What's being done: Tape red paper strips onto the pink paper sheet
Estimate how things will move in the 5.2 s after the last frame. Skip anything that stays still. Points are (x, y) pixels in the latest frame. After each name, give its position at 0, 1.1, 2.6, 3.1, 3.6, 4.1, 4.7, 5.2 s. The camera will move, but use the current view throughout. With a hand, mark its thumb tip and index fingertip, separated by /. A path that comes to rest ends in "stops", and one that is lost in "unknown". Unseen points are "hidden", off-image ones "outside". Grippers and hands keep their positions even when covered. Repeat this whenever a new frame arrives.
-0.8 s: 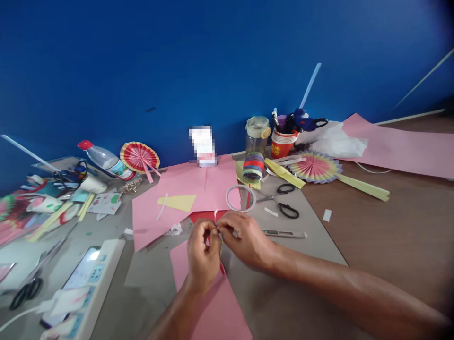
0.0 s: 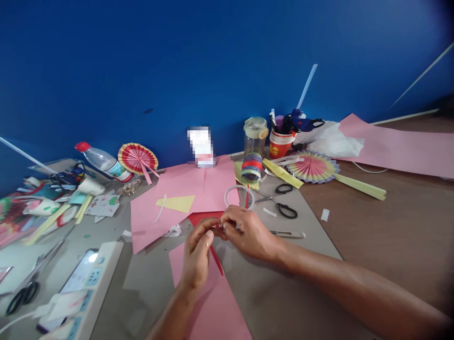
red paper strip: (216, 228) (219, 225) (219, 223) (222, 216) (227, 215) (216, 226) (214, 219) (223, 219)
white tape backing strip: (220, 223) (223, 219) (226, 206) (242, 196) (298, 160) hidden hidden hidden
left hand: (213, 230)/(218, 222) (213, 224)/(211, 228) (215, 224)/(218, 229) (214, 224)/(214, 230) (212, 224)/(214, 227) (213, 227)/(213, 226) (222, 235)/(223, 233) (232, 239)/(232, 230)
right hand: (227, 224)/(225, 231) (229, 214)/(231, 216) (222, 229)/(220, 228) (250, 188)/(251, 191) (289, 156)/(288, 159) (227, 242)/(221, 241) (228, 234)/(220, 239) (231, 226)/(232, 233)

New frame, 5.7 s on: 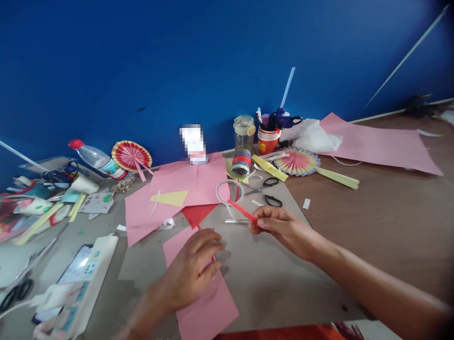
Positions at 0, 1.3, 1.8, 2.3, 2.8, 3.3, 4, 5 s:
red paper strip: (243, 212) (242, 225) stops
pink paper sheet with red edge: (201, 283) (241, 255) (238, 251) stops
left hand: (213, 260)/(225, 250) (247, 285)/(247, 249) (245, 279)/(247, 248) stops

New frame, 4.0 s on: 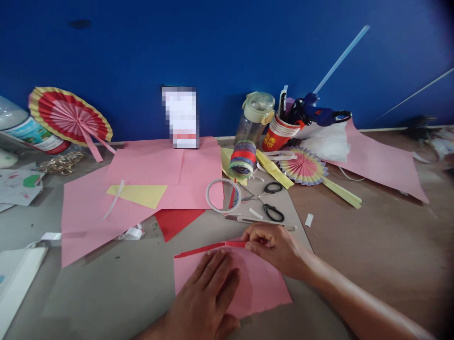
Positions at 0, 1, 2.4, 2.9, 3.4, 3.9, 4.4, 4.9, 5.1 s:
red paper strip: (238, 244) (237, 243) (237, 241) (243, 235) (245, 255) (239, 243) stops
left hand: (232, 314)/(241, 274) (232, 310)/(238, 275) (233, 310)/(236, 275) (234, 306)/(238, 274) (231, 303)/(238, 273) (232, 308)/(237, 274) (235, 307)/(238, 274) (233, 307)/(237, 273) (237, 313)/(237, 274)
right hand: (249, 244)/(256, 253) (252, 242)/(261, 250) (253, 236)/(260, 246) (264, 230)/(264, 241) (261, 245)/(271, 254) (253, 240)/(263, 249) stops

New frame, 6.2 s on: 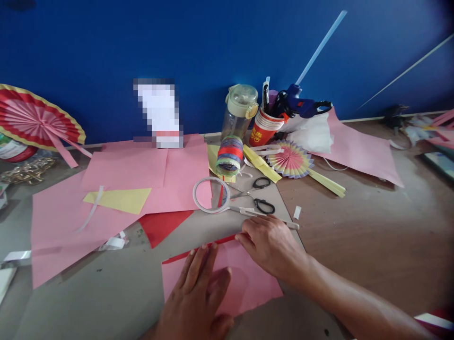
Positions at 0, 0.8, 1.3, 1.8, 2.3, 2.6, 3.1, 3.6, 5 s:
pink paper sheet with red edge: (219, 281) (219, 281) (219, 281) (219, 281) (219, 281) (219, 281) (219, 281) (219, 281) (216, 297)
left hand: (229, 309)/(227, 273) (231, 310)/(228, 273) (226, 304)/(227, 274) (226, 304)/(228, 274) (232, 309)/(228, 273) (232, 311)/(228, 273) (234, 312)/(228, 274) (233, 313)/(230, 274) outside/(271, 293)
right hand: (241, 231)/(248, 239) (254, 227)/(259, 239) (253, 226)/(257, 236) (251, 226)/(256, 234) (257, 227)/(259, 238) (255, 228)/(254, 234) (255, 229)/(258, 238) (258, 230)/(257, 237) (256, 234)/(255, 241)

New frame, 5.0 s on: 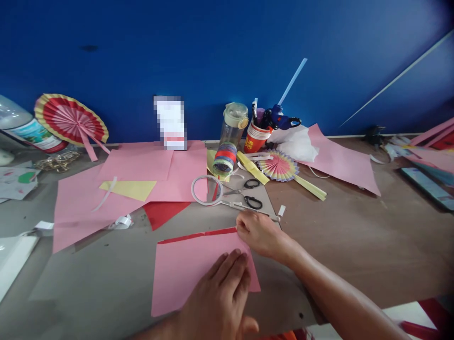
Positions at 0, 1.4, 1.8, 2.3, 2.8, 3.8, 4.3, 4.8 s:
left hand: (258, 322)/(250, 270) (260, 302)/(250, 255) (260, 302)/(250, 255) (261, 302)/(250, 256) (260, 305)/(250, 257) (259, 305)/(250, 256) (255, 293)/(249, 255) (240, 281)/(233, 233)
right hand: (243, 225)/(241, 231) (242, 221)/(242, 227) (240, 220)/(240, 227) (239, 220)/(240, 227) (240, 220)/(242, 226) (254, 228)/(246, 233) (250, 229)/(245, 237) unknown

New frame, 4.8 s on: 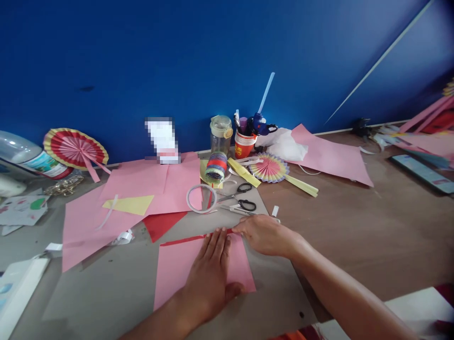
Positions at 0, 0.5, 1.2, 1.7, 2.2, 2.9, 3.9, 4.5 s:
red paper strip: (221, 232) (207, 222) (214, 229) (216, 229) (217, 229) (212, 228) (217, 243) (220, 244)
left hand: (240, 285)/(231, 238) (212, 238)/(214, 220) (212, 240)/(220, 235) (212, 242)/(218, 238) (214, 240)/(218, 238) (215, 231)/(215, 226) (221, 245)/(218, 253) (222, 246)/(223, 253)

